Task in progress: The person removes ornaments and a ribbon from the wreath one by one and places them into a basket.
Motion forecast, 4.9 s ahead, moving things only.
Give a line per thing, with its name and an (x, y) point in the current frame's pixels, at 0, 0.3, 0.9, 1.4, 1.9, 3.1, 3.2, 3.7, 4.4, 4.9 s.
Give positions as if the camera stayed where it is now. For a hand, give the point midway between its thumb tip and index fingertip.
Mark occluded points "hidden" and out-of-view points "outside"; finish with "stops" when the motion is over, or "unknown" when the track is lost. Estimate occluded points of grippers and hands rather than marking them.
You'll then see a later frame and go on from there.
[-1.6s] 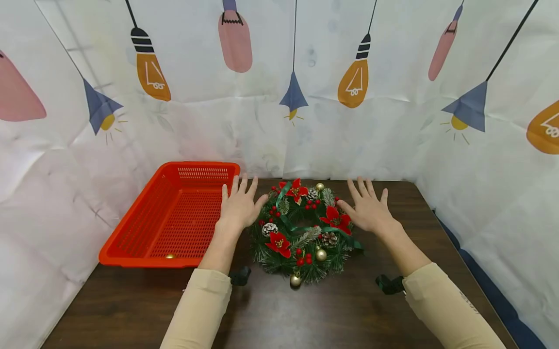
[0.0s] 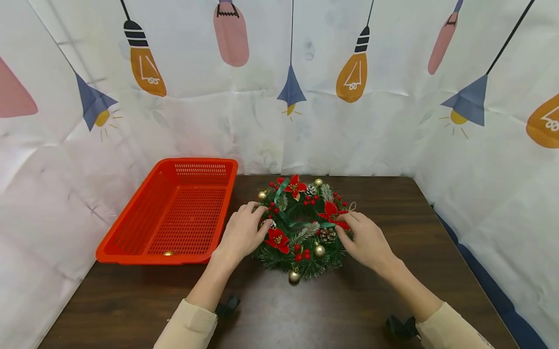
small gold bauble: (320, 250) (320, 250) (320, 250) (320, 250) (319, 251) (325, 236) (327, 234) (328, 223) (327, 212) (327, 211)
left hand: (260, 218) (263, 223) (269, 236) (267, 240) stops
right hand: (329, 227) (321, 238) (310, 252) (310, 257) (308, 257) (315, 240) (316, 237) (318, 224) (318, 212) (317, 211)

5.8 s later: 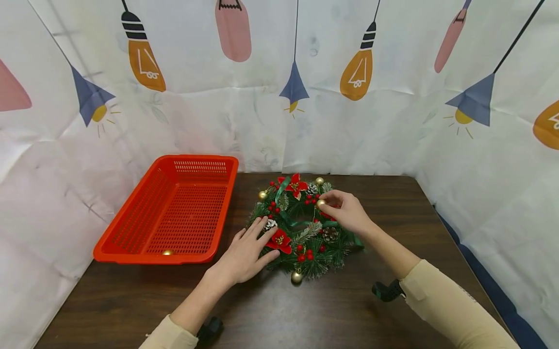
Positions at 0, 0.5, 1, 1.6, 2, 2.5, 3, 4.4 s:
small gold bauble: (321, 204) (329, 197) (328, 185) (315, 182) (306, 178) (286, 176) (263, 170) (228, 184)
right hand: (312, 203) (319, 196) (318, 184) (305, 180) (295, 177) (273, 173) (248, 168) (215, 185)

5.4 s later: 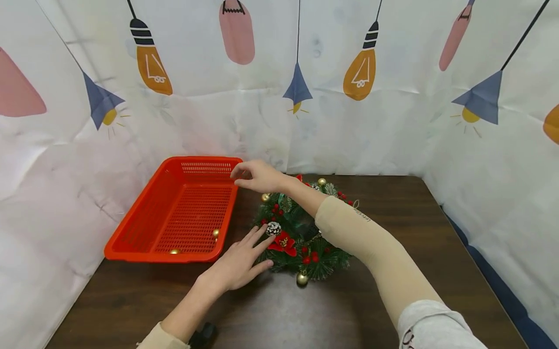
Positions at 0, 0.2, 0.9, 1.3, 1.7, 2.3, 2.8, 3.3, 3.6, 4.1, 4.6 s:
small gold bauble: (302, 279) (302, 279) (302, 279) (302, 279) (302, 279) (302, 279) (302, 279) (302, 279) (302, 279) (302, 279) (294, 269)
left hand: (266, 252) (266, 251) (265, 249) (267, 247) (265, 243) (267, 233) (276, 250) (283, 274) (284, 276) stops
right hand: (224, 182) (236, 179) (289, 213) (313, 231) (320, 241) (316, 241) (314, 236) (316, 236) stops

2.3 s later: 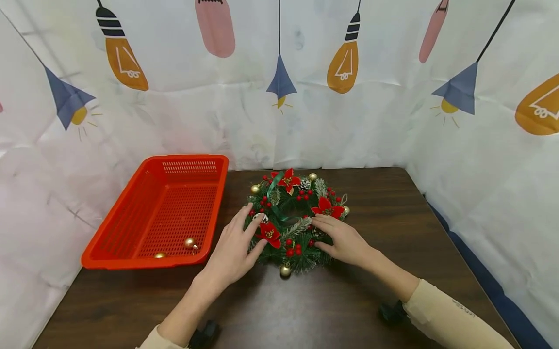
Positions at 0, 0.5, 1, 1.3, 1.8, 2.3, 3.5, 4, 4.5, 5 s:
small gold bauble: (286, 271) (286, 271) (286, 271) (286, 271) (286, 271) (285, 268) (283, 266) (283, 263) (294, 259) (295, 243)
left hand: (256, 231) (266, 248) (274, 272) (275, 274) (276, 273) (278, 276) (276, 272) (278, 269) (289, 266) (290, 249)

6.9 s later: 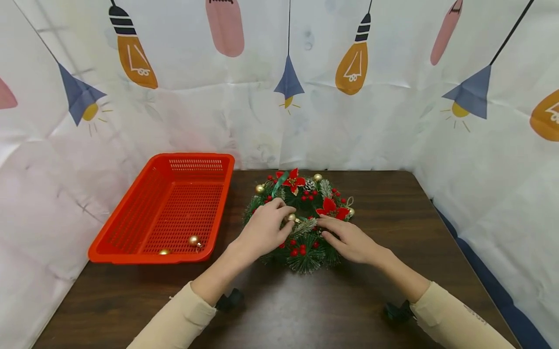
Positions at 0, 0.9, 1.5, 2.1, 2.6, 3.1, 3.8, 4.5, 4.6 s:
small gold bauble: (290, 218) (220, 197) (186, 206) (188, 218) stops
left hand: (287, 220) (213, 197) (177, 208) (174, 207) (203, 191) (229, 181) (250, 179) (251, 184) (251, 186)

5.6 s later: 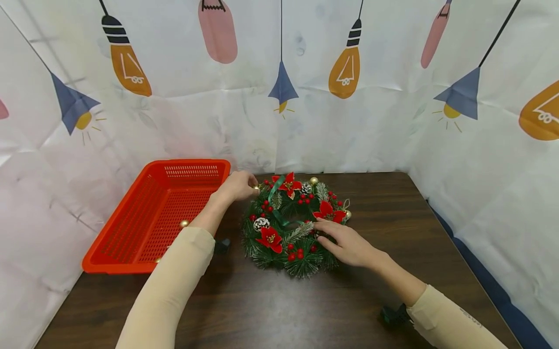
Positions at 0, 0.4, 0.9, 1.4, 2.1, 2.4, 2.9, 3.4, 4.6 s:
small gold bauble: (255, 189) (255, 185) (253, 183) (249, 180) (237, 175) (228, 174) (207, 178) (186, 187) (203, 210)
left hand: (249, 190) (247, 186) (246, 184) (241, 180) (229, 177) (219, 176) (198, 180) (177, 190) (202, 186)

